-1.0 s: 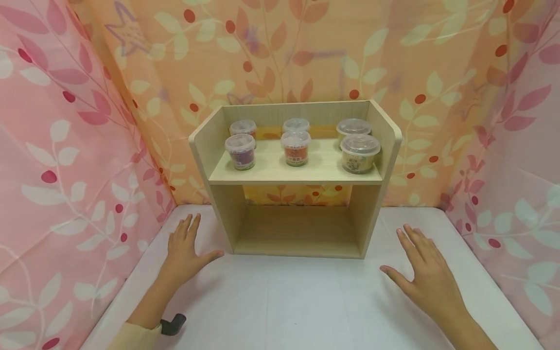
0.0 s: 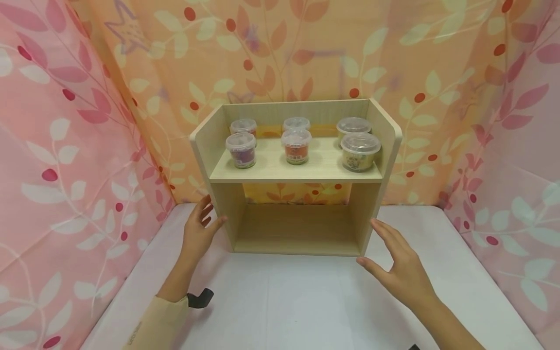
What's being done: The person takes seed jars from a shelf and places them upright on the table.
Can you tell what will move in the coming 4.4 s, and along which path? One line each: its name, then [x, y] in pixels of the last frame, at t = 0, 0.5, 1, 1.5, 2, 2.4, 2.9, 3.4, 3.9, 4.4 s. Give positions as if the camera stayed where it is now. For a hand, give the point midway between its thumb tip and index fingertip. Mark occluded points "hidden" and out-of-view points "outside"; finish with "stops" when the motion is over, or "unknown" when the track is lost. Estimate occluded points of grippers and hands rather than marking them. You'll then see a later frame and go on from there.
small seed jar with purple label: [242, 150] [242, 150] [242, 150] [242, 150] [242, 150] [241, 148] [238, 149] [235, 149] [240, 186] [253, 223]
right hand: [365, 242] [346, 237] [322, 216] [282, 176] [249, 155] [240, 146] [239, 146] [236, 146] [240, 185] [253, 226]

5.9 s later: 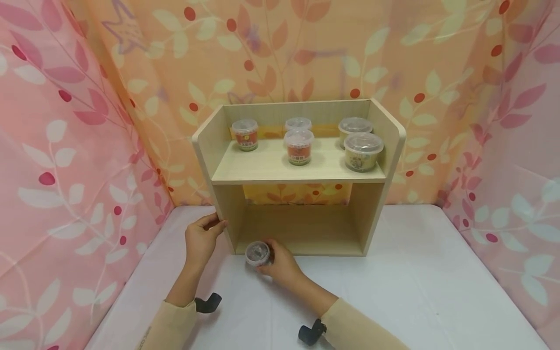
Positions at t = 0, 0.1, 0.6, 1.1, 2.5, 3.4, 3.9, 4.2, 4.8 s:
small seed jar with red label: [246, 135] [246, 135] [246, 135] [246, 135] [244, 135] [247, 141] [257, 188] [261, 214] [258, 258]
right hand: [258, 257] [259, 256] [246, 239] [243, 173] [244, 124] [246, 133] [258, 182] [262, 209] [256, 254]

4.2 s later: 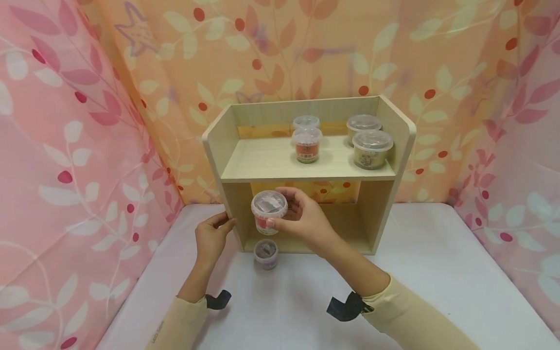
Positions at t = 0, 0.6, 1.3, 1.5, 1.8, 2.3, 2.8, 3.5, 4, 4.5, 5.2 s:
small seed jar with red label: [270, 211] [267, 255] [265, 281] [262, 282] stops
right hand: [270, 207] [265, 252] [261, 282] [260, 284] [258, 286] [272, 269] [298, 230] [319, 161] [310, 135] stops

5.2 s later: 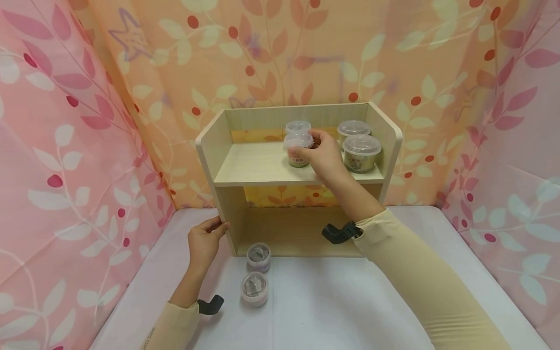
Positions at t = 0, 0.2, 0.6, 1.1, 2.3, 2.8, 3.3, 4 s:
small seed jar with orange label: [298, 150] [298, 150] [300, 157] [309, 177] [301, 235] [297, 244] [295, 252] [292, 258]
right hand: [299, 139] [299, 138] [300, 146] [311, 169] [303, 232] [298, 241] [296, 251] [293, 257]

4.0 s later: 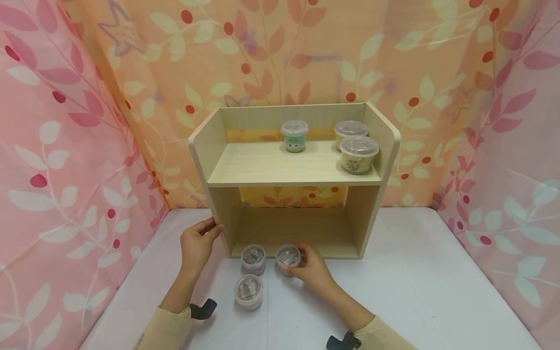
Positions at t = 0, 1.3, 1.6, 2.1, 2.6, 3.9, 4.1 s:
small seed jar with green label: [295, 136] [295, 136] [295, 136] [294, 136] [293, 137] [295, 155] [298, 168]
right hand: [289, 259] [297, 180] [298, 143] [297, 124] [296, 125] [294, 146] [298, 158]

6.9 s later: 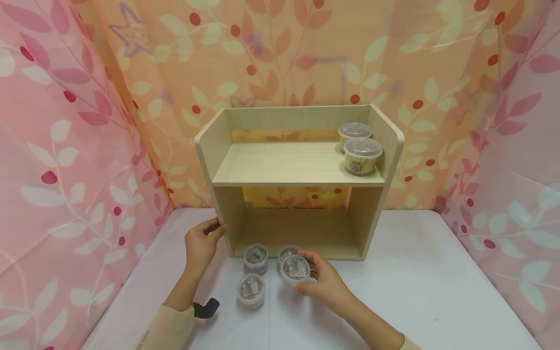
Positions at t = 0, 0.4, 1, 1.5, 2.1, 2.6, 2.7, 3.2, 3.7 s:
small seed jar with green label: [295, 271] [290, 281] [287, 289] stops
right hand: [294, 272] [288, 282] [285, 289] [286, 290] [303, 268] [347, 209] [356, 196] [366, 161] [361, 152]

